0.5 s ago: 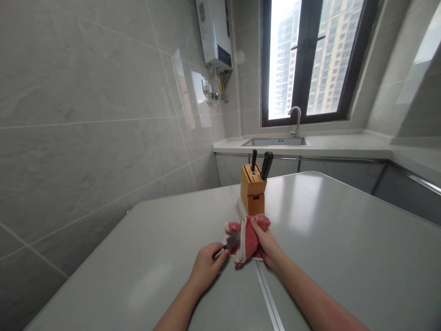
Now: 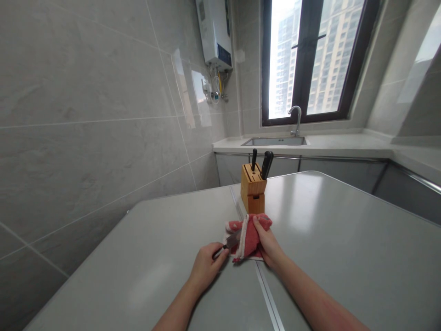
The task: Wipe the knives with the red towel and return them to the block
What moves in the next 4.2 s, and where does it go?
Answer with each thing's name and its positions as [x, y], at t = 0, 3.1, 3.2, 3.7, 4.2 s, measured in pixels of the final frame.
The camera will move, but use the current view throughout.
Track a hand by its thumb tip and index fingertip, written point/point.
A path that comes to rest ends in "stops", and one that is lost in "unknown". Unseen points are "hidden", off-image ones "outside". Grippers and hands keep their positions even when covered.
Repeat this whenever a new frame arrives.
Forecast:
left hand: [228, 249]/[229, 254] [224, 247]/[224, 248] [224, 246]/[223, 247] [221, 243]/[221, 242] [220, 243]/[221, 243]
right hand: [254, 217]/[248, 219] [259, 214]/[250, 218] [260, 215]/[252, 217] [261, 214]/[253, 217] [263, 212]/[247, 217]

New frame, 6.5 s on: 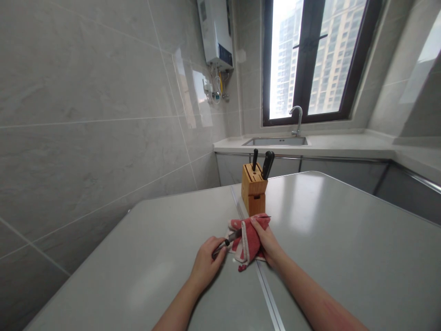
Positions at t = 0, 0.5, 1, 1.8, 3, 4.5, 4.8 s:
left hand: [226, 246]/[229, 243] [229, 251]/[230, 250] [230, 255]/[230, 253] [230, 253]/[231, 246] [230, 252]/[232, 251] [228, 249]/[227, 246] [227, 249]/[227, 247]
right hand: [252, 219]/[251, 221] [247, 224]/[246, 223] [240, 231]/[238, 230] [235, 241]/[233, 235] [234, 245]/[233, 239] [242, 231]/[239, 232] [243, 230]/[240, 229]

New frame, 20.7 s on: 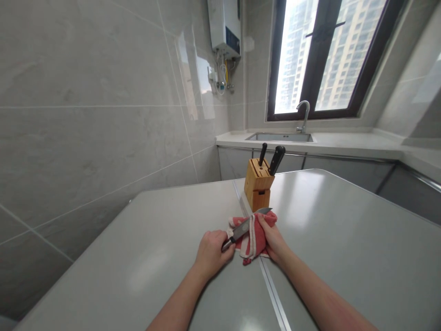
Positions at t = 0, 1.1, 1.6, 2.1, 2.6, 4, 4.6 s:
large kitchen knife: [243, 229] [252, 228] [253, 223] [245, 216] [247, 218] [255, 223] [233, 208]
red towel with white trim: [254, 236] [242, 241] stops
left hand: [232, 243]/[228, 247] [234, 245]/[232, 242] [234, 244]/[233, 244] [230, 238]/[230, 232] [230, 241]/[233, 231] [234, 242]/[234, 243] [224, 233]/[227, 234]
right hand: [259, 214]/[255, 217] [240, 243]/[236, 232] [242, 234]/[240, 228] [243, 232]/[239, 226] [238, 246]/[237, 230] [242, 230]/[241, 229] [242, 230]/[240, 226]

